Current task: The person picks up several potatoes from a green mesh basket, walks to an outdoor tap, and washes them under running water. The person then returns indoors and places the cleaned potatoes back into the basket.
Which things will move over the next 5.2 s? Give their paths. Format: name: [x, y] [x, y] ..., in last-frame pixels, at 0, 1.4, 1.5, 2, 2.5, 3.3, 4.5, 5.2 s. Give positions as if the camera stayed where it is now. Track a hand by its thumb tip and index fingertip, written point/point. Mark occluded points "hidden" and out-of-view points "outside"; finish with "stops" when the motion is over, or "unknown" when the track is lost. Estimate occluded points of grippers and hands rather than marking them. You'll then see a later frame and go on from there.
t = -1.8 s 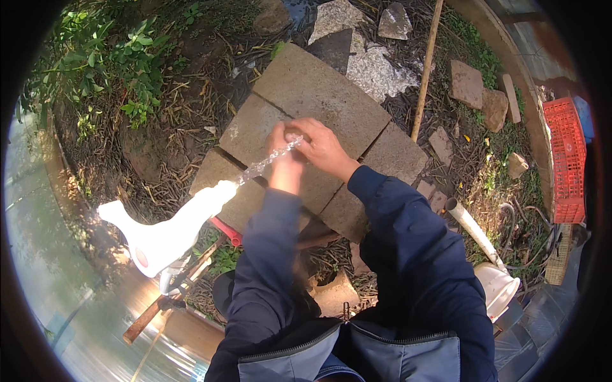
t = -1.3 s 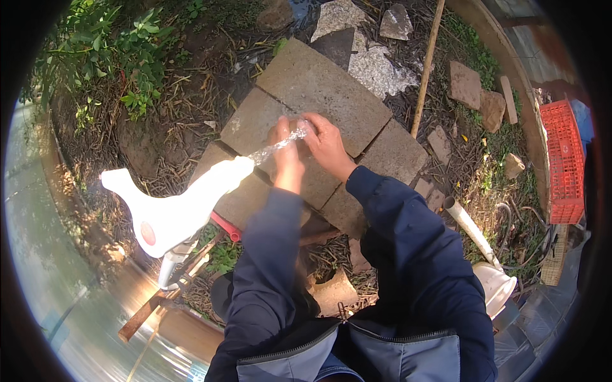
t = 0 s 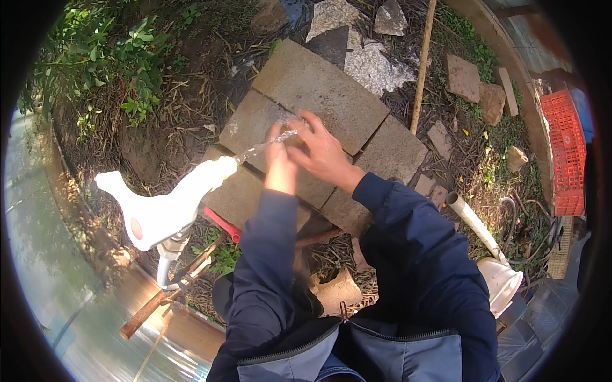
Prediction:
oval golden potato: [292, 137] [294, 129] [295, 131] [291, 141] [295, 145] [310, 162] stops
yellow-brown potato: hidden hidden hidden hidden [311, 132] [305, 130] [298, 141] [287, 134]
left hand: [278, 119]/[288, 118] [303, 129]/[291, 117] [304, 132]/[291, 118] [278, 128]/[293, 125] [280, 138]/[292, 139] [290, 131]/[292, 124] [279, 119]/[294, 115] [269, 124]/[280, 120]
right hand: [294, 136]/[294, 121] [310, 114]/[300, 120] [312, 118]/[301, 122] [293, 128]/[291, 132] [311, 144]/[307, 121] [303, 111]/[298, 116] [291, 128]/[285, 118] [296, 126]/[288, 121]

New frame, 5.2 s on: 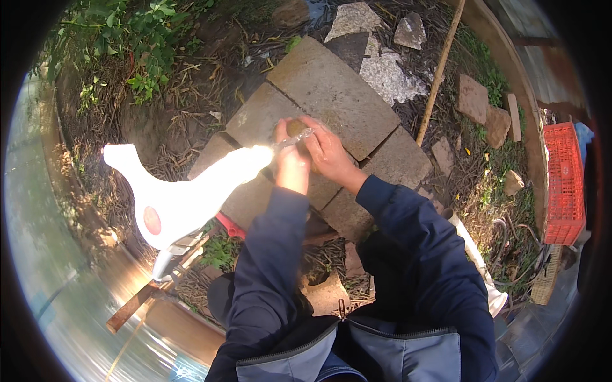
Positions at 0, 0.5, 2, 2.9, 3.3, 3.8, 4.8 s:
yellow-brown potato: [298, 132] [302, 135] [305, 131] [314, 133] [324, 134] [335, 124] hidden
round yellow potato: [282, 132] [282, 132] [282, 132] [282, 132] [282, 132] [288, 131] [311, 132]
left hand: [281, 119]/[292, 117] [281, 118]/[290, 118] [283, 120]/[292, 118] [291, 111]/[307, 111] [311, 111]/[316, 113] [296, 135]/[283, 115] [291, 120]/[315, 117]
right hand: [311, 125]/[303, 118] [307, 123]/[299, 116] [333, 99]/[322, 101] [322, 112]/[311, 117] [329, 109]/[316, 115] [328, 133]/[334, 113] [316, 122]/[308, 121]

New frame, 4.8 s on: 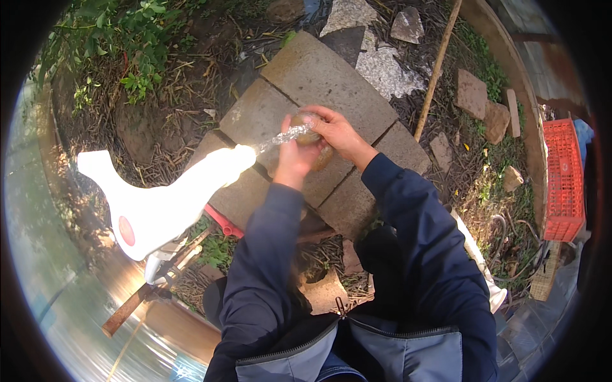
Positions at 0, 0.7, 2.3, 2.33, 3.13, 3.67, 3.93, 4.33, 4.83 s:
left hand: [286, 117]/[310, 112] [288, 115]/[303, 112] [295, 125]/[307, 118] [295, 125]/[306, 119] [292, 123]/[305, 119] stops
right hand: [311, 117]/[303, 117] [306, 130]/[302, 112] [300, 122]/[295, 117] [301, 121]/[295, 117] [299, 117]/[292, 116] [301, 115]/[293, 116] [306, 106]/[298, 109] [307, 110]/[298, 110] [309, 117]/[302, 107]

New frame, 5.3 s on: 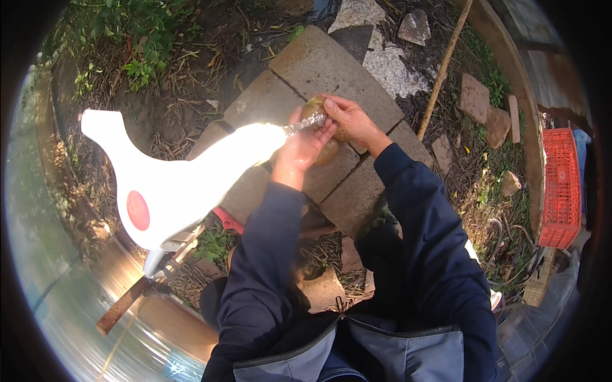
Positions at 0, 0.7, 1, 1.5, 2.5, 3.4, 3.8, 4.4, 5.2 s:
round yellow potato: [314, 114] [306, 109] [313, 113] [314, 115] [351, 104] stops
brown potato: hidden hidden hidden [291, 137] [317, 118] [312, 115] [320, 118] [324, 124] [312, 119]
left hand: [300, 110]/[317, 105] [289, 113]/[307, 106] [299, 115]/[309, 108] [295, 148]/[282, 126] [302, 109]/[312, 110] [292, 102]/[305, 106] [302, 102]/[313, 106] [310, 105]/[319, 107] [305, 108]/[310, 104]
right hand: [323, 104]/[313, 98] [316, 113]/[310, 96] [315, 123]/[311, 101] [315, 129]/[314, 105] [315, 108]/[315, 104] [313, 116]/[311, 103] [321, 114]/[318, 105] [323, 107]/[321, 110] [319, 112]/[316, 106]

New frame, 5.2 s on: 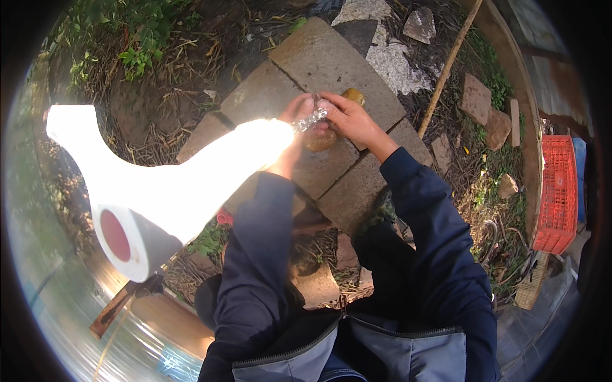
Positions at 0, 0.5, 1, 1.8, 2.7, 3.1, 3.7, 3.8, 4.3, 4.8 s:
brown potato: [314, 113] [345, 121] [341, 153] hidden [352, 152] stops
long brown potato: hidden hidden [289, 140] [315, 100] [325, 113] [318, 117] [315, 113] [315, 118] [315, 113] [321, 117]
left hand: [306, 101]/[311, 97] [297, 145]/[294, 123] [295, 154]/[286, 132] [313, 100]/[302, 96] [309, 102]/[324, 101] [301, 105]/[315, 105] [301, 105]/[313, 103] [301, 104]/[313, 102] [293, 106]/[312, 105] [301, 102]/[324, 110]
right hand: [320, 106]/[317, 99] [347, 108]/[341, 115] [340, 162]/[343, 145] [326, 100]/[321, 103] [327, 87]/[321, 91] [318, 96]/[319, 86] [312, 103]/[315, 96] [313, 99]/[314, 94] [324, 105]/[317, 93] [322, 90]/[322, 97]

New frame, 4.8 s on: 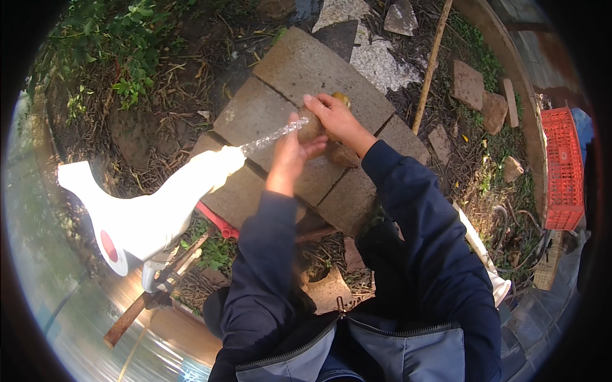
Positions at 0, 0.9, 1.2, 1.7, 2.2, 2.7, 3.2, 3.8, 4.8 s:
white plastic tap handle: [106, 221] [106, 221] [106, 221] [106, 221] [106, 221] [106, 221] [146, 177] hidden [109, 242]
oval golden potato: [313, 147] [313, 147] [313, 147] [313, 147] hidden hidden hidden hidden [293, 164]
long brown potato: [309, 125] [300, 120] [308, 112] [305, 119] [302, 122] [310, 134] hidden hidden [290, 136]
left hand: [287, 114]/[312, 119] [272, 116]/[288, 113] [295, 119]/[293, 103] [277, 115]/[293, 110] [287, 117]/[295, 110] [295, 121]/[305, 112] [287, 116]/[294, 108] [281, 130]/[276, 123] [294, 140]/[294, 131]
right hand: [305, 99]/[307, 106] [302, 124]/[305, 102] [316, 109]/[316, 97] [308, 128]/[311, 105] [311, 136]/[309, 118] [270, 153]/[212, 51] [181, 244]/[134, 199] [160, 269]/[116, 217] [324, 142]/[322, 116]

